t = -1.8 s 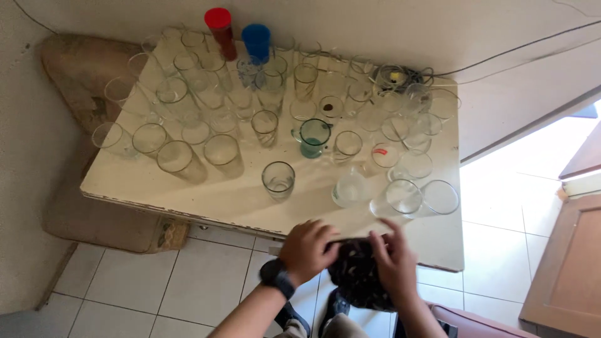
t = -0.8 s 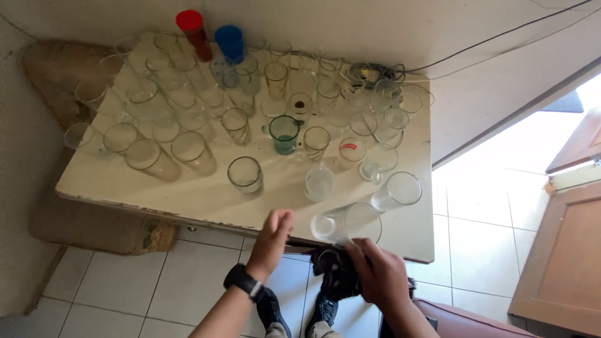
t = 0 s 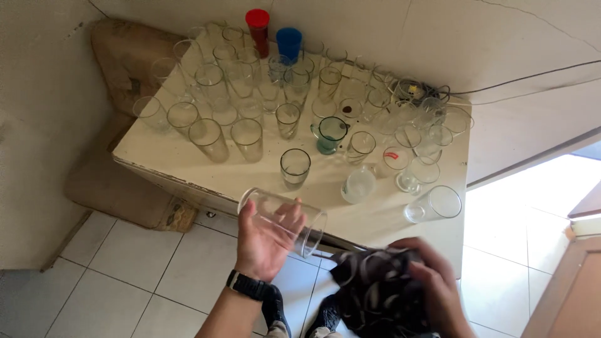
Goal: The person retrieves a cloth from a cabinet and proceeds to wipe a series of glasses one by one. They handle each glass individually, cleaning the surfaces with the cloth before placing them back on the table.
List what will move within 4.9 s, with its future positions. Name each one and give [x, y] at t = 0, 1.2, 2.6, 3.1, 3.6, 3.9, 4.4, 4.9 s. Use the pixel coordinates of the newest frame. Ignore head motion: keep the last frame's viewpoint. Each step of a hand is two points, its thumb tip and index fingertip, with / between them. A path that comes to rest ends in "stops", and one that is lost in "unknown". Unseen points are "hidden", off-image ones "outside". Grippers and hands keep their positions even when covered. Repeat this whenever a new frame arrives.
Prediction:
dark cloth with white swirls: [380, 291] [279, 250] [279, 275] [288, 255] [358, 275] [301, 255] [301, 245] [285, 243]
tall clear glass: [282, 222] [299, 228] [289, 225] [294, 228] [270, 221] [285, 217] [280, 230] [293, 267]
left hand: [247, 199]/[275, 193] [270, 207]/[298, 210] [266, 204]/[288, 187] [271, 204]/[298, 201] [246, 191]/[266, 191] [291, 215]/[306, 209] [272, 201]/[282, 192] [330, 257]/[324, 233]
right hand: [413, 268]/[395, 250] [305, 295]/[294, 233] [315, 245]/[302, 219] [309, 237]/[301, 222] [411, 256]/[384, 245] [275, 297]/[276, 252] [313, 261]/[327, 234] [291, 258]/[306, 235]

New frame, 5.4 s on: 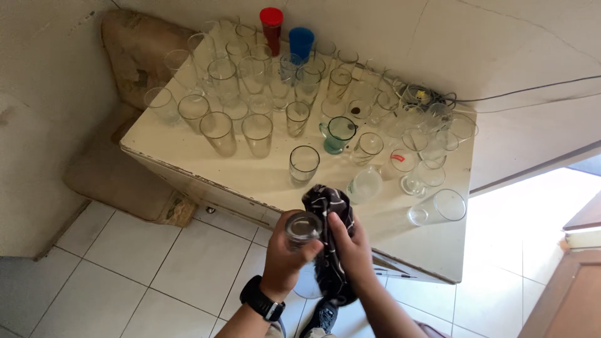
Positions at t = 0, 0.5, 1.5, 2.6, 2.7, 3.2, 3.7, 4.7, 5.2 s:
dark cloth with white swirls: [332, 242] [384, 279] [395, 193] [395, 193] [395, 193] [395, 193] [395, 193] [515, 316] [447, 309]
tall clear glass: [305, 249] [319, 228] [340, 192] [337, 182] stops
tall clear glass: [438, 207] [438, 207] [438, 207] [438, 207] [438, 207] [438, 207] [438, 207] [393, 248] [380, 256]
left hand: [317, 241]/[306, 214] [279, 206]/[311, 213] [315, 203]/[319, 196] [332, 230]/[332, 218] [342, 229]/[337, 210] [363, 216]/[342, 194] [392, 228]/[393, 213] [361, 219]/[362, 229] [353, 230]/[362, 237]
right hand: [333, 216]/[327, 211] [360, 269]/[366, 239] [320, 211]/[342, 195] [357, 221]/[364, 217] [366, 224]/[371, 224] [402, 244]/[407, 249] [422, 234]/[444, 219] [465, 300]/[453, 298] [385, 285]/[391, 275]

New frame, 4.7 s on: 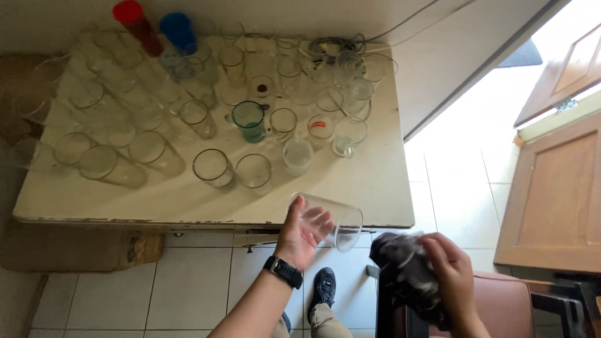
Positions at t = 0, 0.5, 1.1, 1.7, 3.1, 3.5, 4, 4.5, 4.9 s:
dark cloth with white swirls: [411, 277] [334, 292] [274, 288] [287, 295] [275, 256] [306, 264] [326, 258] [357, 258] [370, 234]
tall clear glass: [326, 222] [304, 242] [264, 241] [263, 234] [251, 234] [265, 238] [269, 243] [317, 251] [340, 235]
left hand: [297, 199]/[308, 206] [285, 216]/[303, 217] [244, 201]/[273, 202] [248, 200]/[273, 180] [258, 200]/[286, 190] [301, 231]/[290, 195] [304, 225]/[303, 188] [312, 268]/[296, 213] [352, 261]/[332, 220]
right hand: [415, 243]/[407, 244] [333, 260]/[337, 246] [306, 271]/[297, 244] [303, 238]/[296, 203] [276, 261]/[281, 220] [325, 246]/[329, 218] [330, 199]/[319, 190] [353, 197]/[340, 185] [379, 201]/[373, 187]

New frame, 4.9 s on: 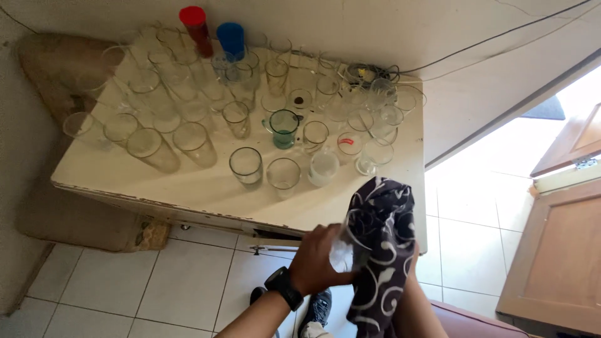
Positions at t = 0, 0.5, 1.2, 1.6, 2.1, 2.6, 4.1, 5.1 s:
dark cloth with white swirls: [380, 249] [415, 221] [401, 214] [401, 214] [401, 214] [401, 214] [398, 211] [316, 291]
tall clear glass: [357, 239] [319, 205] [323, 194] stops
tall clear glass with tinted rim: [194, 144] [194, 144] [194, 144] [194, 144] [194, 144] [201, 144] [293, 252] [290, 263]
left hand: [360, 271]/[346, 229] [326, 222]/[307, 192] [319, 229]/[290, 199] [212, 222]/[201, 210] [189, 191]/[187, 183] [200, 188]/[208, 188] [264, 233]/[293, 230] [269, 245]/[300, 258]
right hand: [392, 219]/[387, 206] [441, 187]/[441, 187] [358, 211]/[366, 192] [279, 231]/[276, 212] [201, 165]/[201, 141] [203, 162]/[211, 162] [446, 229]/[446, 222] [336, 325]/[333, 310]

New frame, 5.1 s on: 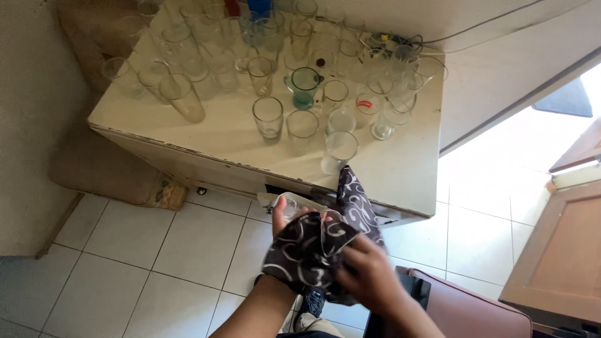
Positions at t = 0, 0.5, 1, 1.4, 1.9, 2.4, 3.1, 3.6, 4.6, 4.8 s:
dark cloth with white swirls: [321, 246] [338, 243] [281, 233] [274, 226] [256, 252] [287, 251] [246, 261] [238, 257] [232, 195] [232, 195]
tall clear glass with tinted rim: [299, 214] [273, 217] [263, 221] [254, 215] [238, 202] [208, 193] [215, 192] [168, 200] [200, 126] [211, 132]
left hand: [280, 198]/[308, 212] [253, 200]/[275, 205] [241, 200]/[273, 203] [235, 191]/[265, 200] [218, 187]/[246, 164] [189, 171]/[212, 164] [225, 201]/[235, 187] [191, 191]/[198, 180] [181, 126]/[209, 132] [193, 133]/[228, 140]
right hand: [338, 268]/[337, 255] [300, 273]/[301, 249] [283, 247]/[279, 235] [277, 261]/[271, 245] [258, 229]/[247, 206] [300, 208]/[282, 210] [218, 192]/[225, 188] [222, 190]/[218, 190] [231, 162]/[238, 151] [210, 158]/[235, 129]

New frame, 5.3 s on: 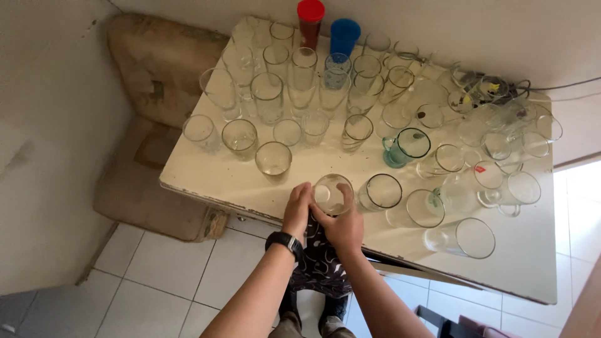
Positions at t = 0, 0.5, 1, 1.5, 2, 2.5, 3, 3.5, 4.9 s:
dark cloth with white swirls: [319, 261] [319, 261] [319, 261] [291, 255] [299, 248] [286, 292] [321, 311] [349, 309] [321, 276]
tall clear glass with tinted rim: [332, 195] [330, 183] [328, 179] stops
tall clear glass with tinted rim: [274, 161] [274, 161] [274, 161] [274, 162] [261, 191] [279, 258] [310, 288] [318, 305] [300, 273]
left hand: [306, 183]/[309, 184] [311, 177]/[322, 182] [287, 198]/[278, 196] [295, 176]/[258, 155] [277, 210]/[252, 178] [291, 268]/[278, 225] [318, 304]/[301, 242] [321, 313]/[323, 255] [253, 237]/[285, 223]
right hand: [312, 206]/[340, 186] [313, 196]/[343, 182] [321, 218]/[337, 214] [290, 208]/[298, 202] [320, 227]/[313, 226] [284, 284]/[291, 255] [342, 272]/[348, 247] outside/[334, 293] [341, 286]/[342, 267]

